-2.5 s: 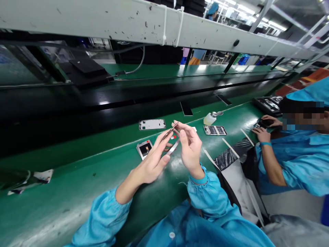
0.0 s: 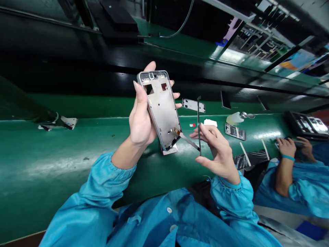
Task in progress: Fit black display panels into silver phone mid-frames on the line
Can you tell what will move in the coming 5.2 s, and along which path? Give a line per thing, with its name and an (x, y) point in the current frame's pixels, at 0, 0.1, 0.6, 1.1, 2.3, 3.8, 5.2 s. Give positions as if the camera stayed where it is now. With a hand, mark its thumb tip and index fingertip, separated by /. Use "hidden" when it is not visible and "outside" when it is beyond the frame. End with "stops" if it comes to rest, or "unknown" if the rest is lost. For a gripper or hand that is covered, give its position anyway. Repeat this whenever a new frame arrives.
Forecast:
silver phone mid-frame: (160, 110) (160, 109) (172, 110) hidden (179, 121) (172, 122) (160, 105)
black display panel: (199, 127) (194, 128) (188, 116) (185, 113) (181, 116) (172, 122) (160, 104)
left hand: (135, 74)/(153, 62) (137, 75)/(153, 60) (159, 94)/(165, 74) unknown
right hand: (191, 159)/(199, 125) (192, 160)/(198, 128) (186, 151)/(190, 115) (184, 153)/(190, 114) (172, 139)/(180, 110) (189, 139)/(182, 154) (162, 133)/(163, 143)

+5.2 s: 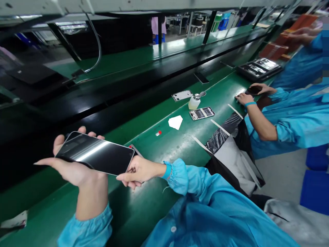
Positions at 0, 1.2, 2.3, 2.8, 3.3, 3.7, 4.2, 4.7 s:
black display panel: (96, 154) (150, 108) (168, 97) stops
silver phone mid-frame: (181, 95) (181, 95) (105, 120) (75, 147) (76, 149) (76, 150) (76, 147) (75, 147)
small solvent dispenser bottle: (194, 102) (194, 102) (194, 102) (194, 102) (187, 108) (183, 112) (178, 120) (175, 123)
left hand: (15, 163)/(62, 135) (156, 91)/(149, 89) (99, 89)/(116, 99) (24, 143)/(71, 127) outside/(68, 129) outside/(71, 131) outside/(67, 129) outside/(62, 134)
right hand: (107, 184)/(125, 186) (158, 127)/(156, 134) (131, 160)/(129, 146) (191, 98)/(210, 93) unknown

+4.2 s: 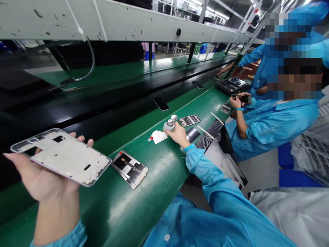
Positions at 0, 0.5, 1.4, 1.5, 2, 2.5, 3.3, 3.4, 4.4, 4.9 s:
silver phone mid-frame: (63, 156) (59, 158) (94, 164) (110, 167) (128, 175) (137, 165) (84, 168) (81, 170) (79, 191) (79, 238)
black display panel: (130, 168) (130, 168) (138, 156) (139, 148) (126, 140) (129, 145) (63, 133) (59, 133) (82, 147) (102, 159)
small solvent dispenser bottle: (170, 127) (166, 130) (166, 133) stops
white wiping cloth: (158, 137) (158, 137) (158, 137) (158, 137) hidden hidden (156, 152) (154, 155) (136, 175) (136, 175)
left hand: outside/(64, 132) outside/(60, 136) (39, 151)/(97, 138) (73, 145)/(117, 143) (99, 158)/(135, 146) (137, 173)/(136, 142) (32, 170)/(77, 134) (26, 171)/(77, 134) outside/(97, 147) outside/(101, 166)
right hand: (166, 130)/(171, 127) (162, 133)/(167, 130) (142, 157)/(148, 160) (144, 152)/(147, 154) (144, 150)/(143, 146) (137, 137)/(138, 130) (165, 152)/(165, 153) (161, 144)/(163, 147) (151, 141)/(156, 139) (139, 163)/(124, 173)

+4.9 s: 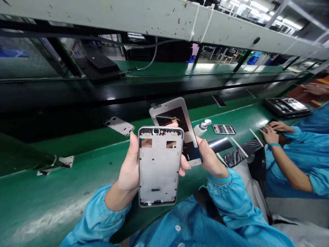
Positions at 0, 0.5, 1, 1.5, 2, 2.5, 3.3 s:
silver phone mid-frame: (159, 166) (152, 169) (144, 138) (144, 134) (146, 134) (154, 143) (154, 139)
black display panel: (177, 123) (199, 138) (211, 135) (182, 140) (182, 138) (162, 131) (154, 138)
left hand: (133, 129)/(180, 126) (118, 127)/(173, 122) (111, 113)/(142, 103) (112, 109)/(131, 96) (129, 119)/(137, 106) (152, 139)/(150, 119) (137, 116)/(147, 108)
right hand: (197, 138)/(173, 144) (215, 150)/(179, 148) (207, 168)/(191, 145) (186, 173)/(185, 138) (181, 170)/(179, 134) (162, 163)/(164, 128) (154, 149)/(157, 128)

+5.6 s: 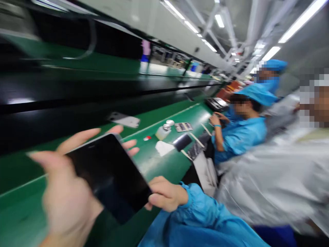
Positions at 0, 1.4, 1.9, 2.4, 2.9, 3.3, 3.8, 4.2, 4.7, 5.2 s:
silver phone mid-frame: (109, 177) (90, 167) (77, 154) (102, 121) hidden hidden hidden hidden hidden hidden
black display panel: (109, 177) (90, 167) (76, 154) (118, 114) (127, 111) (140, 111) stops
silver phone mid-frame: (124, 119) (124, 119) (124, 119) (124, 119) (124, 119) (154, 100) (197, 53) (143, 179) (143, 171) (142, 169)
black display panel: (181, 142) (181, 142) (181, 142) (181, 143) (180, 145) (182, 143) (188, 137) (154, 134) (134, 138) (136, 144)
left hand: (36, 147)/(91, 132) outside/(46, 127) outside/(47, 126) (83, 96)/(98, 104) (114, 111)/(110, 108) (139, 118)/(143, 104) (133, 90)/(122, 76) (149, 190)/(157, 154) (138, 166)/(135, 142) (138, 171)/(138, 144)
right hand: (143, 220)/(152, 210) (117, 203)/(132, 223) (93, 201)/(109, 210) (184, 141)/(188, 141) (181, 142)/(189, 140) (186, 135)/(189, 136) (196, 129)/(193, 131) (154, 128)/(153, 118) (129, 153)/(138, 125) (143, 138)/(141, 135)

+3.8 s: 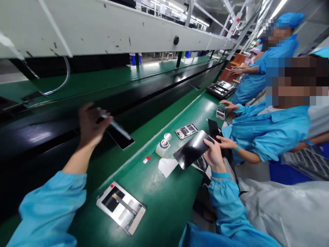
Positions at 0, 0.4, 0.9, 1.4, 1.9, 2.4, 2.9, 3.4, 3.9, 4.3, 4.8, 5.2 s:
silver phone mid-frame: (114, 123) outside (128, 234) (128, 233) (122, 231) outside outside outside outside hidden hidden hidden
black display panel: (193, 149) (142, 185) (109, 213) (108, 234) (104, 226) (4, 226) outside outside outside (145, 196) (169, 200) (145, 228)
left hand: (112, 116)/(97, 100) outside/(151, 219) (135, 223)/(118, 207) (134, 235)/(124, 203) (131, 238)/(124, 199) outside/(66, 191) outside/(37, 209) unknown
right hand: (201, 139)/(199, 139) (144, 169)/(143, 147) (106, 238)/(112, 188) (113, 231)/(109, 224) (104, 223)/(117, 214) (142, 162)/(154, 161) (149, 158)/(152, 158) (125, 166)/(121, 175) unknown

